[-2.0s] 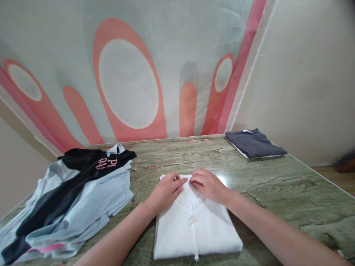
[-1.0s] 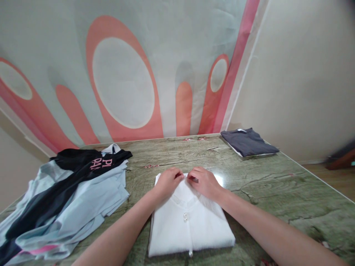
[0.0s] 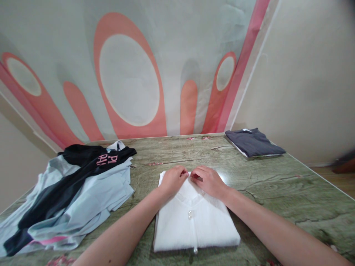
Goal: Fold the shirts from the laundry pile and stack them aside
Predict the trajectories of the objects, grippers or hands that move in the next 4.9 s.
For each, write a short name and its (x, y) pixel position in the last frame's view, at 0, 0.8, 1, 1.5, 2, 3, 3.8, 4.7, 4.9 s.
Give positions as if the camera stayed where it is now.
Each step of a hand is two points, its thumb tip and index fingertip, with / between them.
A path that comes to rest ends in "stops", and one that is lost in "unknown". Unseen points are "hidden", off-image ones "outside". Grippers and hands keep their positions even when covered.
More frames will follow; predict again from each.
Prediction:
left hand: (187, 174)/(187, 177) (187, 174)/(187, 176) (187, 174)/(187, 176) (187, 173)/(187, 176) (188, 175)/(188, 179) (188, 177)/(188, 179) (171, 164)/(173, 163) (166, 172)/(162, 175) (166, 172)/(160, 175)
right hand: (193, 179)/(193, 179) (192, 179)/(192, 180) (191, 179)/(192, 181) (189, 179)/(191, 182) (191, 181)/(189, 183) (193, 178)/(194, 180) (202, 167)/(199, 168) (210, 172)/(210, 172) (210, 172)/(211, 173)

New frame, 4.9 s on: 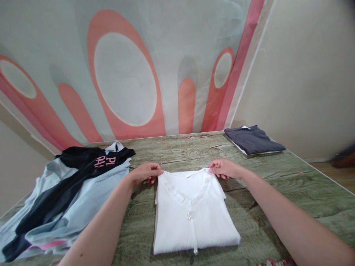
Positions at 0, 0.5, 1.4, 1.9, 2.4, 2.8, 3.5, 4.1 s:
white V-neck buttoned shirt: (194, 211) (193, 211) (193, 211) (193, 210) (193, 210) (194, 194) (194, 189) (194, 189)
left hand: (165, 172)/(159, 175) (164, 168)/(160, 170) (164, 176)/(165, 171) (164, 179)/(163, 175) (164, 180)/(165, 175) (168, 170)/(166, 169) (170, 174)/(161, 181) (168, 181)/(161, 185)
right hand: (209, 171)/(211, 172) (209, 171)/(211, 172) (210, 172)/(212, 172) (210, 177)/(210, 173) (211, 178)/(210, 173) (209, 164)/(211, 163) (213, 170)/(225, 177) (218, 179)/(225, 183)

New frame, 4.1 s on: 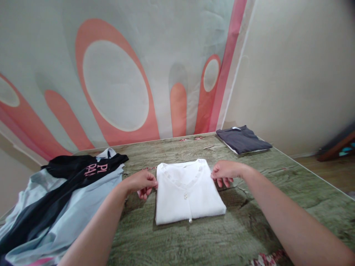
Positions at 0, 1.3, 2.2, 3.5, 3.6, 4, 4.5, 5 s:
white V-neck buttoned shirt: (188, 191) (188, 191) (220, 163) (246, 134) (244, 136) (242, 136) (245, 139) (245, 139)
black Pink Panther T-shirt: (68, 185) (68, 185) (68, 185) (68, 185) (68, 185) (68, 185) (68, 185) (57, 189)
left hand: (161, 186)/(155, 190) (162, 171)/(159, 169) (192, 146)/(189, 146) (226, 121)/(224, 122) (226, 126)/(224, 127) (228, 137)/(223, 129) (212, 189)/(221, 193) (57, 193)/(56, 188)
right hand: (211, 180)/(218, 183) (204, 168)/(207, 166) (252, 143)/(249, 141) (260, 114)/(259, 112) unknown

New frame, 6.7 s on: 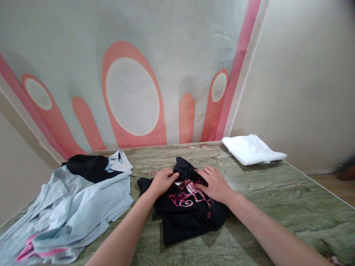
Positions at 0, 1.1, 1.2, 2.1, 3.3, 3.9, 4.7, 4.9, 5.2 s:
black Pink Panther T-shirt: (189, 201) (182, 202) (177, 196) (183, 197) (187, 203) (186, 206) (188, 202) (188, 201) (189, 199)
left hand: (178, 178)/(178, 181) (153, 175)/(153, 174) (150, 168)/(153, 167) (170, 186)/(169, 185) (170, 179)/(167, 168) (161, 161)/(159, 162) (152, 156)/(152, 157) (153, 158)/(156, 156) (163, 164)/(166, 160)
right hand: (196, 185)/(195, 172) (200, 184)/(207, 191) (203, 182)/(213, 190) (202, 179)/(198, 177) (214, 170)/(215, 163) (203, 161)/(206, 159) (206, 155)/(205, 151) (206, 156)/(201, 154) (202, 159)/(198, 157)

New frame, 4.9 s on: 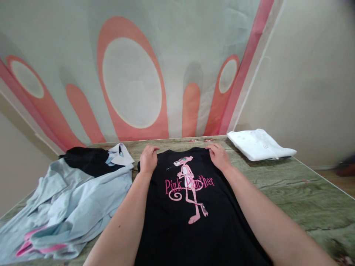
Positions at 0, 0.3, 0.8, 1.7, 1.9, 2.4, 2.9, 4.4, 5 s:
black Pink Panther T-shirt: (191, 196) (191, 193) (192, 191) (202, 196) (201, 192) (193, 194) (193, 194) (191, 194) (191, 192)
left hand: (156, 152)/(159, 150) (166, 158)/(169, 154) (165, 157)/(168, 151) (186, 169)/(185, 157) (181, 166)/(177, 156) (168, 170)/(163, 161) (169, 166)/(167, 157) (157, 151)/(157, 147) (154, 151)/(158, 143)
right hand: (212, 151)/(206, 148) (207, 153)/(202, 152) (204, 183)/(199, 173) (209, 173)/(206, 163) (206, 167)/(201, 159) (214, 157)/(215, 152) (219, 150)/(219, 152) (214, 147)/(216, 154) (218, 147)/(218, 147)

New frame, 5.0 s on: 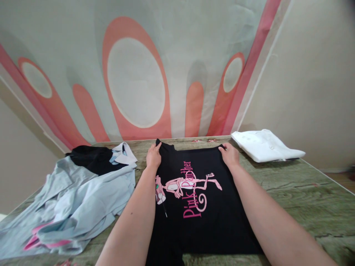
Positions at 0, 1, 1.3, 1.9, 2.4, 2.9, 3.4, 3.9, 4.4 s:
black Pink Panther T-shirt: (194, 192) (193, 192) (191, 180) (188, 175) (187, 175) (187, 178) (186, 177) (189, 181) (189, 181)
left hand: (157, 150)/(161, 143) (180, 176)/(176, 164) (180, 165)/(176, 155) (175, 188)/(178, 172) (175, 232)/(176, 224) (167, 210)/(167, 214) (166, 214)/(170, 189) (177, 221)/(182, 221) (177, 218)/(183, 215)
right hand: (221, 147)/(222, 147) (219, 149)/(219, 149) (217, 145)/(215, 142) (228, 181)/(221, 170) (221, 190)/(213, 178) (221, 192)/(211, 180) (232, 222)/(216, 213) (212, 234)/(200, 229) (213, 214)/(203, 203)

